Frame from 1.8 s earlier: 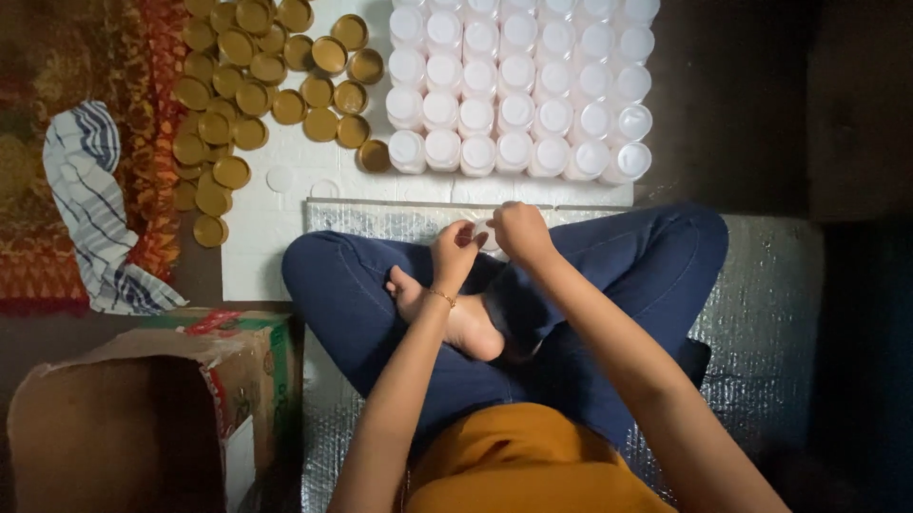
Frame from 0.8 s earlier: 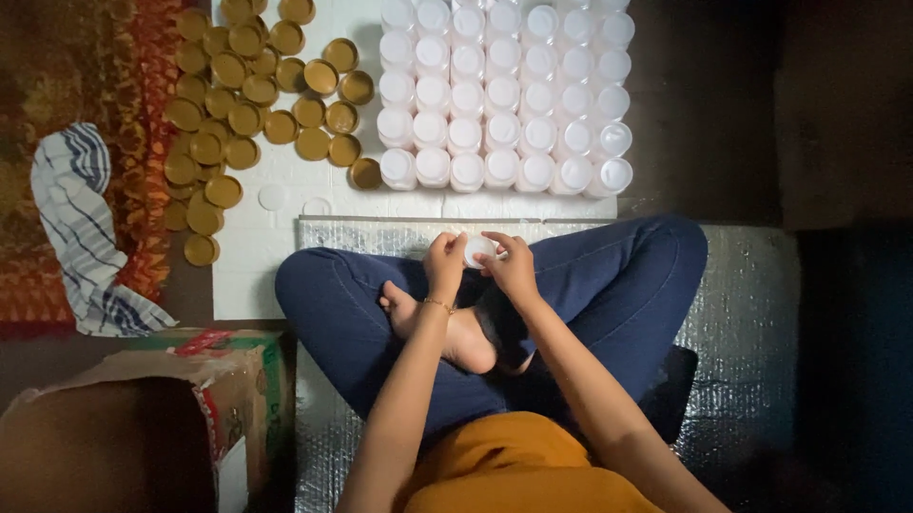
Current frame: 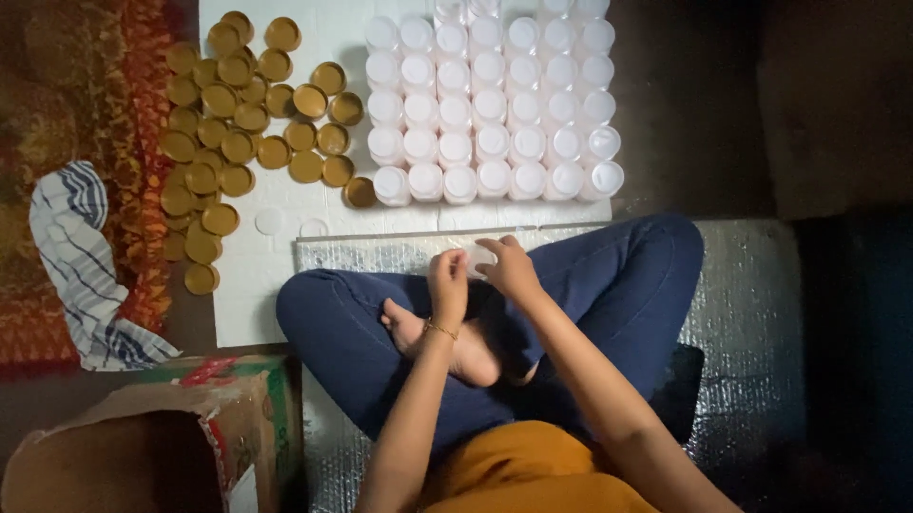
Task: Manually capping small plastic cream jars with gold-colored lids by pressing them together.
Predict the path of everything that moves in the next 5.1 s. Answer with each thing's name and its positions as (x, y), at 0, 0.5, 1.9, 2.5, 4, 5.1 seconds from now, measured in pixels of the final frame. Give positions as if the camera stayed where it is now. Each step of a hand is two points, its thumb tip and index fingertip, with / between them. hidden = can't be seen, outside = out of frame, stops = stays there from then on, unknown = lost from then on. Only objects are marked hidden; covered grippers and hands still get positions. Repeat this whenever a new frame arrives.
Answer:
small white plastic cream jar: (481, 259) (477, 255) outside outside (518, 4) (518, 4)
small white plastic cream jar: (485, 6) (485, 6) (485, 6) (485, 6) (492, 183) (460, 254)
left hand: (468, 254)/(463, 251) (471, 254)/(464, 257) (269, 230)/(291, 225) (267, 226)/(289, 222) (261, 227)/(287, 228) (331, 216)/(294, 199)
right hand: (481, 269)/(480, 243) (480, 260)/(482, 239) outside (528, 27)/outside (505, 203)/(499, 160) (635, 213)/(649, 198)

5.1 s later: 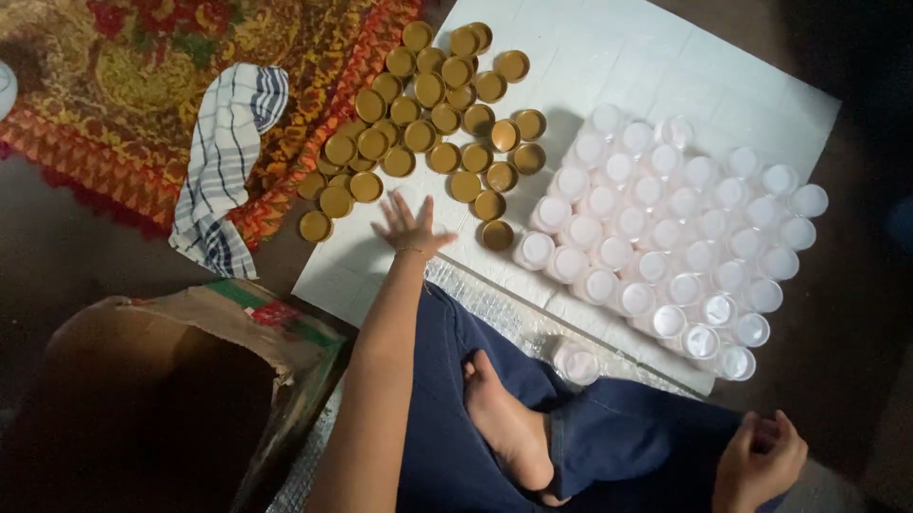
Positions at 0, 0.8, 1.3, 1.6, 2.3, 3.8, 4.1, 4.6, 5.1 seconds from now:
small white plastic cream jar: (575, 362) (575, 362) (575, 362) (575, 362) (584, 375) (590, 365) (589, 360) (601, 377) (597, 380)
white plastic inner lid: hidden hidden hidden (492, 260) (568, 350) (575, 351) (574, 346) (582, 360) (579, 364)
gold lid: (398, 161) (402, 174) (396, 201) stops
left hand: (453, 232)/(427, 196) (420, 203)/(420, 190) (428, 213)/(434, 201) (490, 258)/(481, 254) (561, 349)/(554, 340) (563, 340)/(565, 337) (566, 345)/(564, 340) (582, 381)/(584, 345) (561, 379)/(588, 350)
right hand: (754, 421)/(780, 420) (743, 415)/(767, 408) (735, 418)/(763, 410) (730, 421)/(760, 418) (586, 377)/(598, 365) (592, 368)/(597, 356) (586, 366)/(594, 355) (599, 373)/(603, 362) (594, 369)/(593, 368)

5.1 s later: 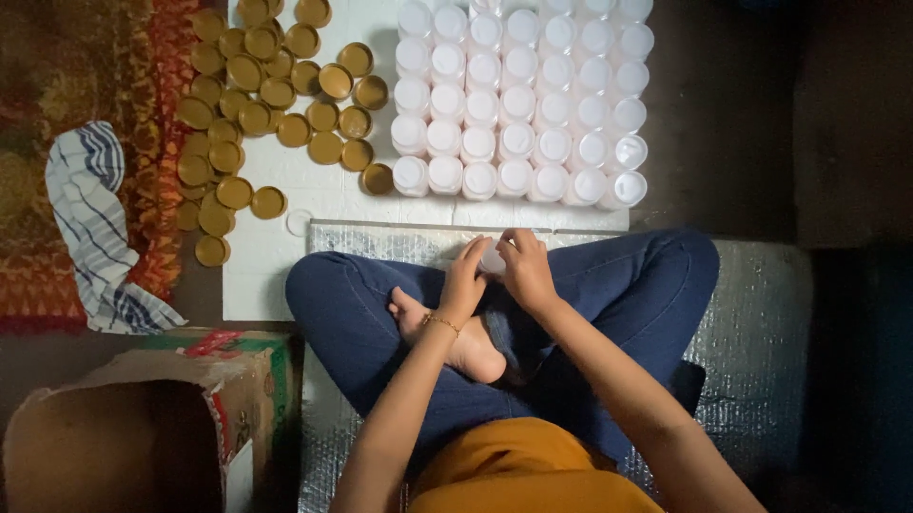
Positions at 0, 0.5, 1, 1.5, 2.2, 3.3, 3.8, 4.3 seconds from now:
small white plastic cream jar: (492, 258) (482, 254) (468, 251) (500, 250) outside outside hidden hidden
small white plastic cream jar: (485, 6) (485, 6) (485, 6) (485, 6) (485, 6) (485, 6) outside (506, 14)
left hand: (484, 276)/(492, 239) (480, 266)/(467, 226) (466, 258)/(445, 230) (441, 210)/(408, 190) (281, 184)/(304, 192) (284, 185)/(312, 200) (271, 207)/(283, 206) (321, 212)/(285, 217)
right hand: (497, 251)/(495, 251) (473, 262)/(487, 226) (473, 266)/(476, 229) (509, 271)/(497, 241) (546, 1)/outside (509, 6)/outside (501, 12)/outside (509, 29)/outside

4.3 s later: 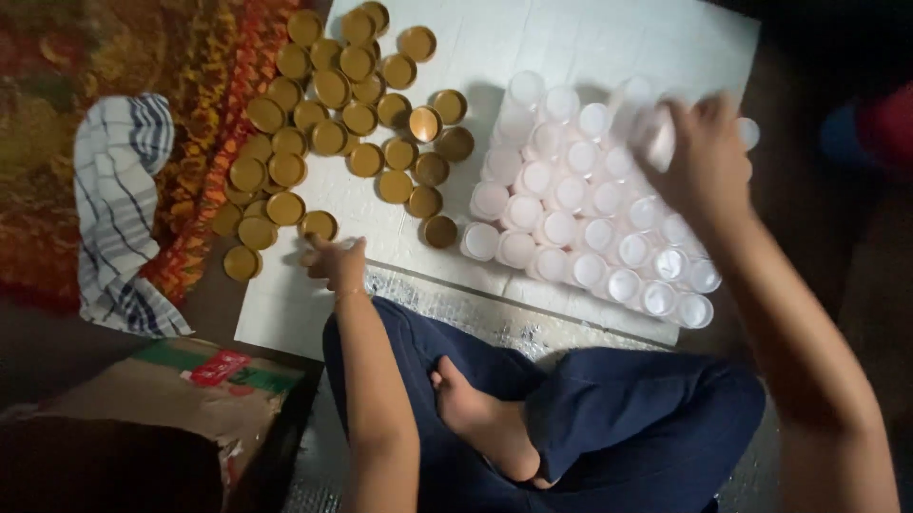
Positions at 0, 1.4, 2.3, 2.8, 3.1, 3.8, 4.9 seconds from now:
small white plastic cream jar: (655, 138) (568, 358) (570, 345) (570, 341) (577, 344) (582, 338) (573, 346)
translucent plastic inner lid: (347, 245) (565, 350) hidden hidden (574, 339) (578, 334) (570, 340)
left hand: (361, 241)/(321, 238) (577, 359)/(565, 328) (581, 352)/(569, 316) (583, 332)/(572, 315) (569, 331)/(570, 318) (568, 326)/(568, 316) (548, 335)/(553, 320)
right hand: (643, 144)/(664, 104) (687, 493)/(725, 505) (659, 506)/outside (773, 504)/(788, 503) (606, 381)/(639, 362) (572, 338)/(587, 321) (570, 342)/(576, 330)

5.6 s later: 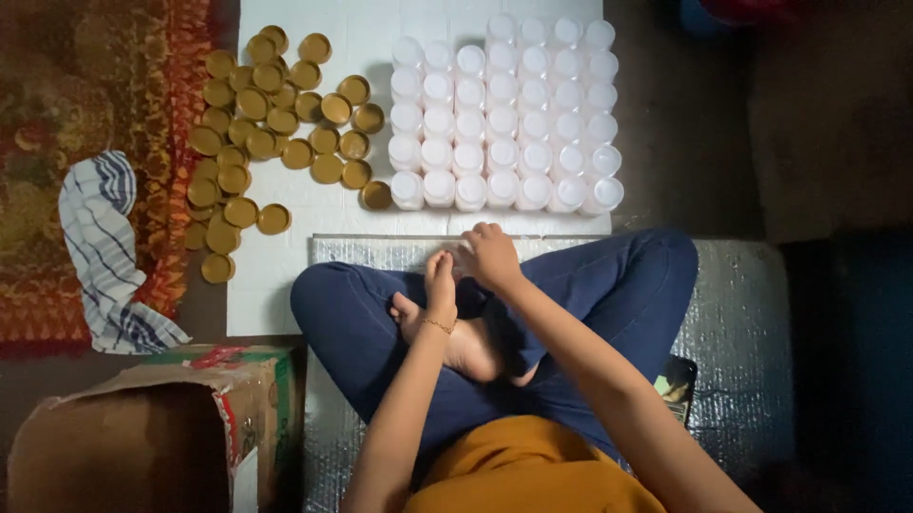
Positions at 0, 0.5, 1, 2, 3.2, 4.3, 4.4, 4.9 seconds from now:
small white plastic cream jar: (464, 258) (457, 258) (453, 252) (467, 251) (460, 248) (465, 7) (461, 15) (447, 37)
left hand: (449, 250)/(445, 248) (448, 253)/(442, 253) (451, 244)/(424, 228) (321, 246)/(287, 245) (324, 244)/(297, 238) (335, 240)/(301, 229) stops
right hand: (466, 248)/(466, 239) (461, 253)/(469, 253) (459, 246)/(466, 242) (462, 248)/(468, 244) (459, 259)/(456, 241) (463, 7)/outside (458, 17)/outside (472, 31)/outside

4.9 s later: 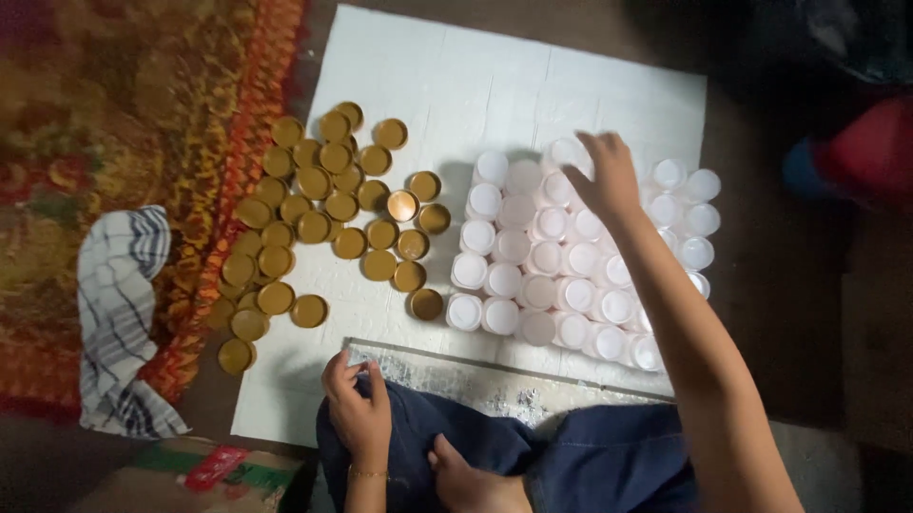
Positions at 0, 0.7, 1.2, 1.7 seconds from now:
left hand: (376, 367)/(344, 352) (342, 372)/(308, 370) (333, 461)/(279, 475) outside
right hand: (570, 170)/(582, 136) (760, 438)/(825, 437) (751, 437)/(813, 424) (770, 442)/(808, 410)

